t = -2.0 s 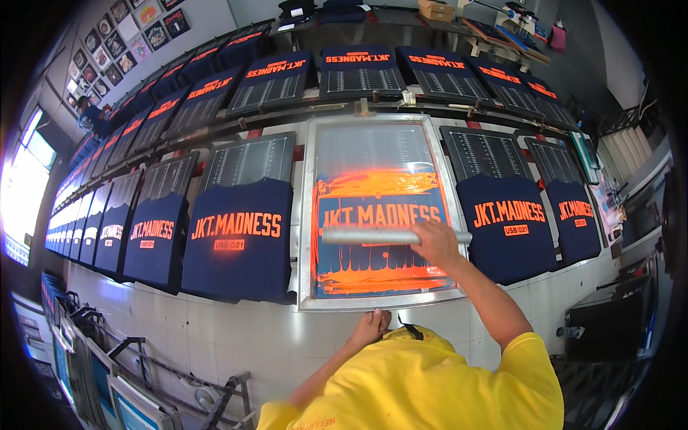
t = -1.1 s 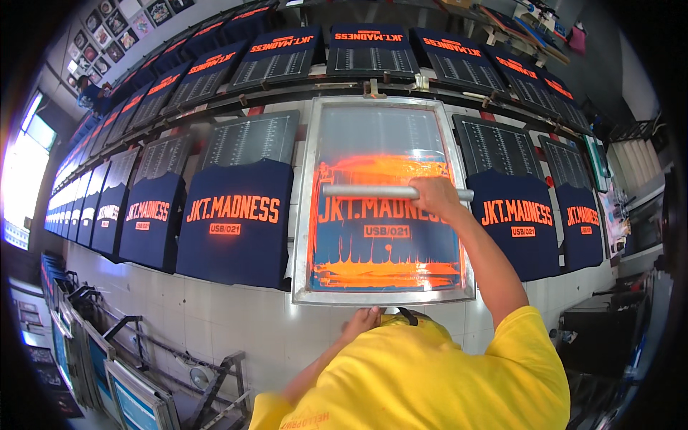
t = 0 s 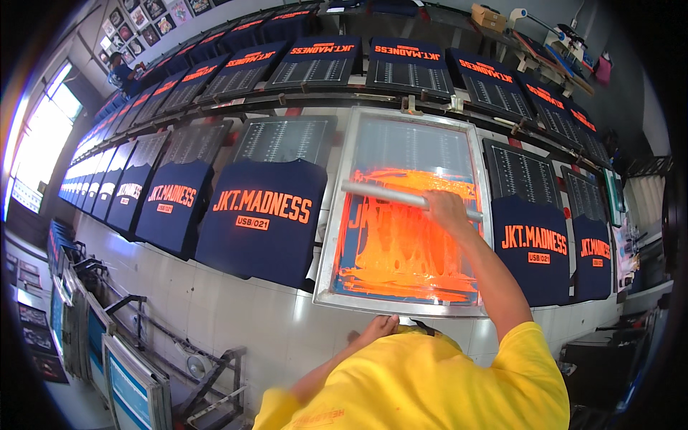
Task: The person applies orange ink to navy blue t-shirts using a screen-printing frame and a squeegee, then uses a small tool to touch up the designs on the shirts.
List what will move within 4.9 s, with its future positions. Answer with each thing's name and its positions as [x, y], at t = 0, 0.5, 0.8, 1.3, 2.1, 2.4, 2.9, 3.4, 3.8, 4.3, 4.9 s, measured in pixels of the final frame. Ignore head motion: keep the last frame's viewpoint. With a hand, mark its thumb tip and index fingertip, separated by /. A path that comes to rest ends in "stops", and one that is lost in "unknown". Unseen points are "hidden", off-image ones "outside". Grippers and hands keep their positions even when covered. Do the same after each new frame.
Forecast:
metal-handled squeegee: [413, 201] [412, 279] [418, 282] [414, 304] [409, 299] [409, 302] [410, 300] [414, 298] [420, 274] [416, 284] [415, 296]
left hand: [398, 315]/[392, 331] [395, 312]/[391, 328] [390, 309]/[386, 322] [391, 322]/[393, 327] [312, 276]/[309, 270] [311, 276]/[310, 279] [311, 271]/[309, 277] [351, 312]/[360, 291] [356, 271]/[362, 264] [355, 280]/[365, 270] [353, 292]/[363, 278]
right hand: [425, 212]/[429, 202] [428, 289]/[428, 278] [431, 292]/[433, 281] [417, 324]/[427, 305] [485, 281]/[486, 275] [485, 282]/[485, 277] [484, 278]/[484, 274] [463, 322]/[463, 300] [470, 293]/[473, 281] [469, 297]/[470, 290] [470, 302]/[470, 295]

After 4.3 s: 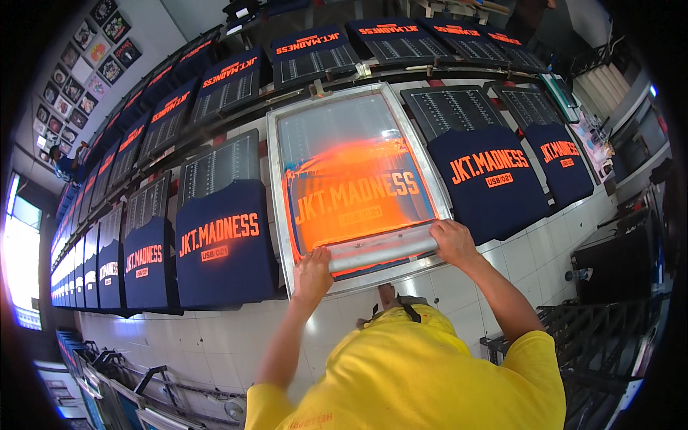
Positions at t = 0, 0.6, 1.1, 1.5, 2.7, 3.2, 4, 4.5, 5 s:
metal-handled squeegee: [380, 250] [383, 262] [362, 182] [354, 166] [353, 198] [345, 165] [373, 263] [369, 270] [373, 274]
left hand: [321, 269]/[327, 256] [324, 281]/[328, 264] [307, 206]/[312, 192] [300, 188]/[304, 180] [299, 218]/[303, 205] [289, 185]/[295, 176] [318, 289]/[322, 274] [315, 289]/[303, 267] [285, 275]/[284, 271]
right hand: [440, 243]/[437, 236] [443, 248]/[439, 240] [416, 174]/[413, 165] [410, 158]/[408, 152] [411, 187]/[407, 180] [402, 155]/[398, 150] [429, 261]/[429, 252] [431, 259]/[439, 242] [453, 223]/[452, 220]

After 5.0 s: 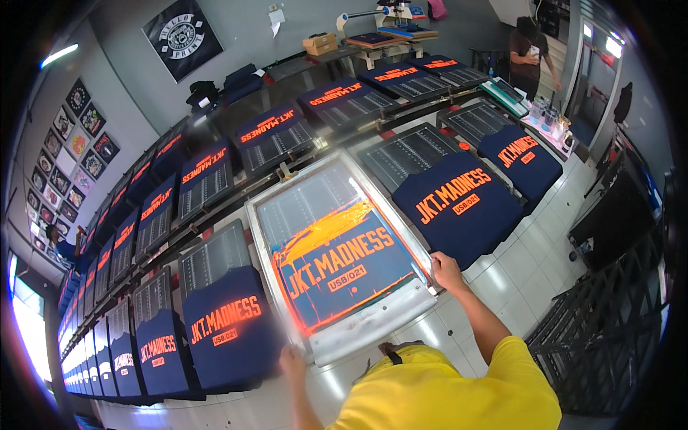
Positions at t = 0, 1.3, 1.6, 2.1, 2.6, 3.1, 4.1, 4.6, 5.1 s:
aluminium screen-printing frame: [334, 249] [331, 247] [324, 248] [248, 283] [226, 289] [227, 289] [218, 272] [209, 280] [209, 280]
metal-handled squeegee: [373, 326] [373, 322] [369, 328] [279, 362] [243, 364] [238, 365] hidden hidden hidden
left hand: [294, 346]/[292, 343] [290, 337]/[294, 338] [284, 340]/[286, 340] [214, 363]/[224, 366] [189, 360]/[201, 367] [186, 358]/[197, 366] [280, 269]/[284, 269] [376, 191]/[377, 192] [384, 155]/[385, 158]
right hand: [434, 259]/[433, 256] [433, 252]/[435, 261] [436, 253]/[442, 266] [353, 294]/[359, 306] [298, 310]/[307, 319] [292, 316]/[300, 322] [429, 320]/[426, 313] [477, 297]/[476, 291] [523, 254]/[520, 249]

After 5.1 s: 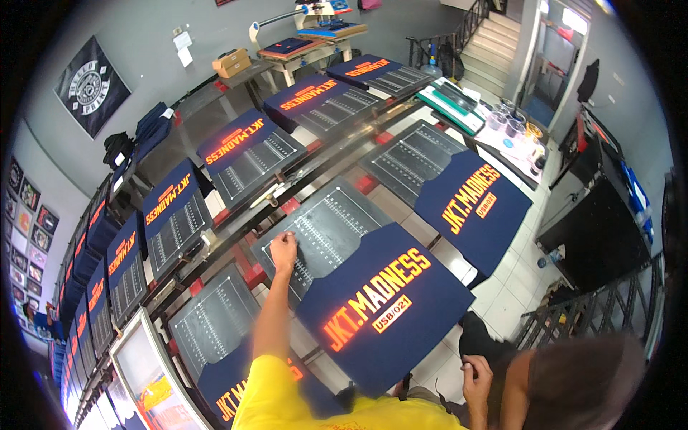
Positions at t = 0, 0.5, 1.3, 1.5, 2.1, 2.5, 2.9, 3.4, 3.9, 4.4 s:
small wooden stick: hidden [363, 133] [363, 133] [365, 135] [357, 130] [371, 258] [402, 327] [416, 364] [430, 372] [432, 370]
left hand: [290, 234]/[293, 234] [295, 239]/[294, 242] [295, 241]/[298, 245] [295, 241]/[298, 245] [299, 240]/[301, 242] [286, 231]/[294, 234] [395, 323]/[391, 324] [413, 367]/[408, 367] [426, 374]/[421, 372] [428, 374]/[424, 373]
right hand: [468, 365]/[465, 360] [470, 281]/[466, 279] [372, 129]/[372, 130] [373, 128]/[373, 129] [370, 131]/[368, 130] [385, 255]/[381, 256] [406, 329]/[405, 324] [416, 366]/[416, 360] [428, 374]/[429, 369] [434, 370]/[433, 368]

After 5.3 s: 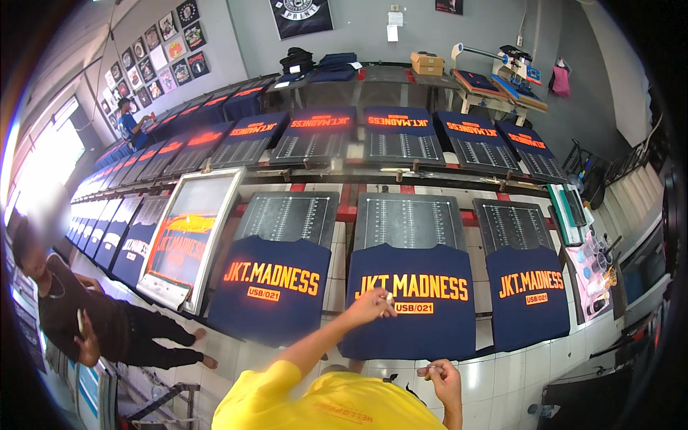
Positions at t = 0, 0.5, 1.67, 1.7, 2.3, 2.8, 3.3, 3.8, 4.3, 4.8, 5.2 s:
small wooden stick: [432, 370] [439, 365] [432, 342] [432, 343] [428, 349] [429, 345] [421, 339] [414, 345] [408, 347] [418, 348] [420, 353]
left hand: [390, 301]/[392, 302] [371, 200]/[371, 198] [426, 341]/[427, 342] [426, 342]/[427, 343] [425, 351]/[427, 346] [426, 346]/[426, 341] [420, 342]/[422, 337] [411, 349]/[411, 344] [406, 349]/[403, 347] [414, 349]/[413, 346] [416, 353]/[414, 349]
right hand: [430, 368]/[429, 366] [441, 363]/[439, 362] [441, 340]/[440, 338] [440, 340]/[439, 338] [436, 350]/[437, 344] [432, 347]/[434, 342] [426, 344]/[429, 341] [416, 350]/[419, 347] [412, 350]/[415, 346] [421, 351]/[425, 348] [423, 355]/[427, 351]

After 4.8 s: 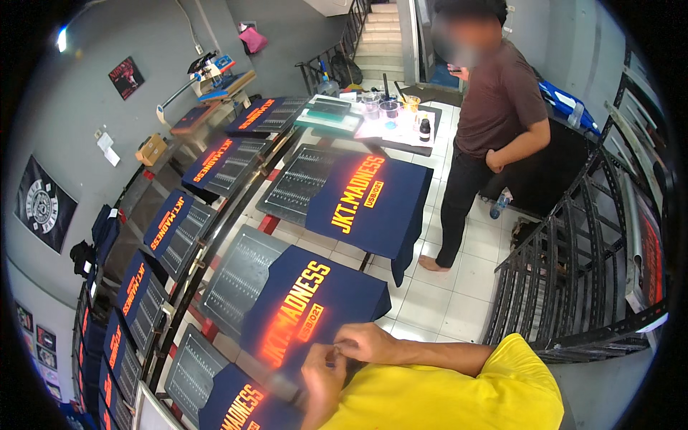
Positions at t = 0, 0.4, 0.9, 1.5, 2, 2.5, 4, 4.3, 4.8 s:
small wooden stick: [337, 348] [344, 348] [345, 347] [347, 344] [342, 341] [360, 328] [233, 240] [212, 237] hidden
left hand: [338, 351]/[333, 351] [343, 350]/[339, 349] [345, 351]/[339, 350] [348, 349]/[344, 350] [343, 346]/[339, 346] [314, 343]/[315, 344] [306, 380]/[308, 378] [300, 387]/[301, 383] outside
right hand: [340, 348]/[340, 342] [347, 347]/[346, 340] [347, 347]/[347, 339] [350, 346]/[351, 338] [347, 345]/[346, 340] [361, 326]/[359, 326] [233, 238]/[233, 236] [228, 245]/[226, 241] [298, 331]/[293, 329]

